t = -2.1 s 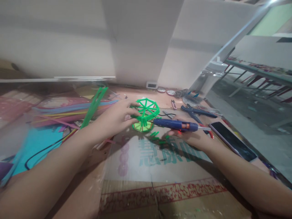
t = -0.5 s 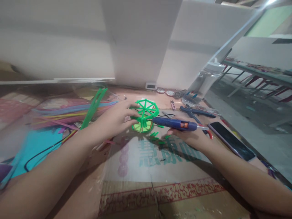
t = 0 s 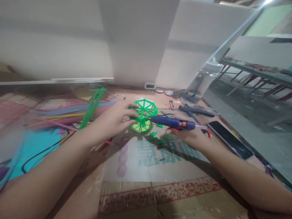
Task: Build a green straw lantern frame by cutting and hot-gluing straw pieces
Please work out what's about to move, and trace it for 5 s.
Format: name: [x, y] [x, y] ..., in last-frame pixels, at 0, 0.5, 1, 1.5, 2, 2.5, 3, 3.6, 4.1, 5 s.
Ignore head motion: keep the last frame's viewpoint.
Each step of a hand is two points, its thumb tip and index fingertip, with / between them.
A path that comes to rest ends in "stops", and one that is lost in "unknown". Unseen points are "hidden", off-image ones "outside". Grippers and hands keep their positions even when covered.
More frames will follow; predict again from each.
blue hot glue gun: [174, 123] [175, 124] [173, 124] [174, 123] [173, 124] [174, 122] [174, 124] [179, 88] [152, 95] [153, 95]
right hand: [162, 130]/[164, 126] [163, 131]/[168, 127] [163, 132]/[166, 129] [163, 130]/[171, 128] [162, 131]/[165, 128] [162, 129]/[166, 125] [165, 132]/[170, 129] [172, 95]/[172, 95] [150, 101]/[154, 100] [162, 139]/[161, 141]

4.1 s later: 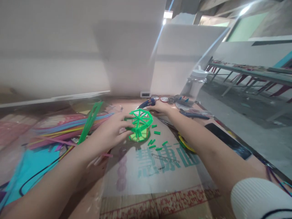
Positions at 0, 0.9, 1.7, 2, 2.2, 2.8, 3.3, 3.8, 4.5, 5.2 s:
short green straw piece: [152, 147] [154, 147] [147, 130] [149, 129] [145, 135] [148, 129] [142, 132] stops
left hand: [132, 130]/[134, 131] [135, 133]/[136, 129] [135, 131]/[136, 130] [133, 131]/[134, 127] [135, 127]/[137, 127] [134, 124]/[132, 127] [131, 128]/[135, 129] stops
right hand: [146, 109]/[150, 108] [160, 146]/[159, 148] [148, 128]/[153, 128] [151, 131]/[152, 132] [145, 136]/[149, 139] [147, 133]/[150, 137] [140, 133]/[145, 136] [139, 133]/[145, 138] [139, 134]/[144, 140] [141, 131]/[145, 140]

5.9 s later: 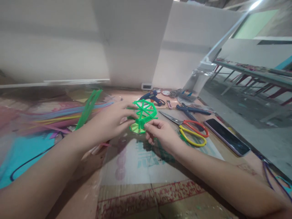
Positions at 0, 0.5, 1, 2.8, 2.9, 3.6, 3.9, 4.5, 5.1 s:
green straw lantern frame: [143, 117] [143, 115] [142, 116] [144, 114] [146, 115] [148, 114] [148, 114] [149, 115] [149, 116]
left hand: [134, 120]/[136, 121] [140, 117]/[142, 114] [129, 113]/[130, 121] unknown
right hand: [141, 124]/[146, 131] [146, 122]/[146, 129] [150, 121]/[146, 127] [151, 119]/[151, 121] [158, 115]/[158, 117] [151, 119]/[150, 128] [152, 119]/[150, 126] [151, 122]/[147, 126] [163, 117]/[161, 108]

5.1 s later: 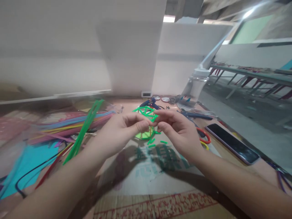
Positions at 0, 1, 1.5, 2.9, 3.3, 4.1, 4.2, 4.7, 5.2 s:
green straw lantern frame: [145, 123] [145, 123] [144, 123] [143, 129] [143, 130] stops
left hand: [151, 123]/[150, 128] [133, 111]/[133, 110] [143, 119]/[143, 122] [144, 125]/[140, 131] [147, 127]/[142, 130] [146, 132]/[144, 136] [146, 132]/[144, 137] [144, 121]/[140, 129] [138, 123]/[140, 119]
right hand: [156, 124]/[154, 115] [175, 104]/[178, 113] [147, 126]/[148, 137] [147, 135]/[146, 139] [148, 136]/[148, 143] [145, 140]/[146, 146] [146, 138]/[147, 146] [154, 129]/[157, 145] [163, 117]/[166, 121]

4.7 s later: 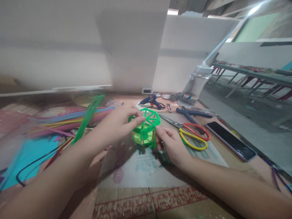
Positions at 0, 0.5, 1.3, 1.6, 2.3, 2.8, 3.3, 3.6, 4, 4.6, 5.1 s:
blue hot glue gun: [150, 99] [150, 99] [150, 99] [150, 99] [163, 103] [182, 109] [176, 124] [175, 124] [174, 125] stops
green straw lantern frame: [146, 127] [146, 127] [139, 125] [141, 127] [142, 123] [143, 123] stops
left hand: [146, 116]/[141, 124] [140, 119]/[142, 115] [128, 120]/[133, 119] [125, 126]/[131, 126] [132, 127]/[142, 109] [145, 128]/[140, 123] [143, 123]/[138, 121] [145, 123]/[138, 128] [144, 119]/[141, 129] stops
right hand: [156, 124]/[158, 141] [164, 114]/[167, 117] [167, 128]/[168, 130] [164, 109]/[166, 108] unknown

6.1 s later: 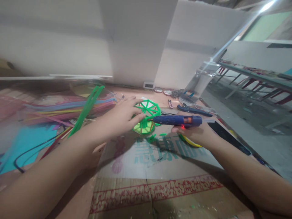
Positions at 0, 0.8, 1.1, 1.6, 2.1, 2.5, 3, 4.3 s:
blue hot glue gun: [177, 121] [178, 123] [178, 123] [179, 122] [192, 85] [157, 89] [155, 96] [155, 93]
short green straw piece: hidden hidden hidden hidden [162, 135] [162, 135] [162, 135] [154, 117]
left hand: [146, 115]/[142, 122] [146, 115]/[142, 123] [146, 115]/[143, 122] [146, 116]/[143, 122] [125, 96]/[123, 106] [112, 95]/[117, 100] [117, 100]/[124, 103] [152, 115]/[150, 120]
right hand: [166, 129]/[170, 125] [168, 130]/[177, 130] [168, 130]/[178, 131] [169, 129]/[177, 130] [182, 91]/[178, 93] [151, 97]/[154, 96] [160, 98]/[162, 93] [157, 119]/[153, 118]

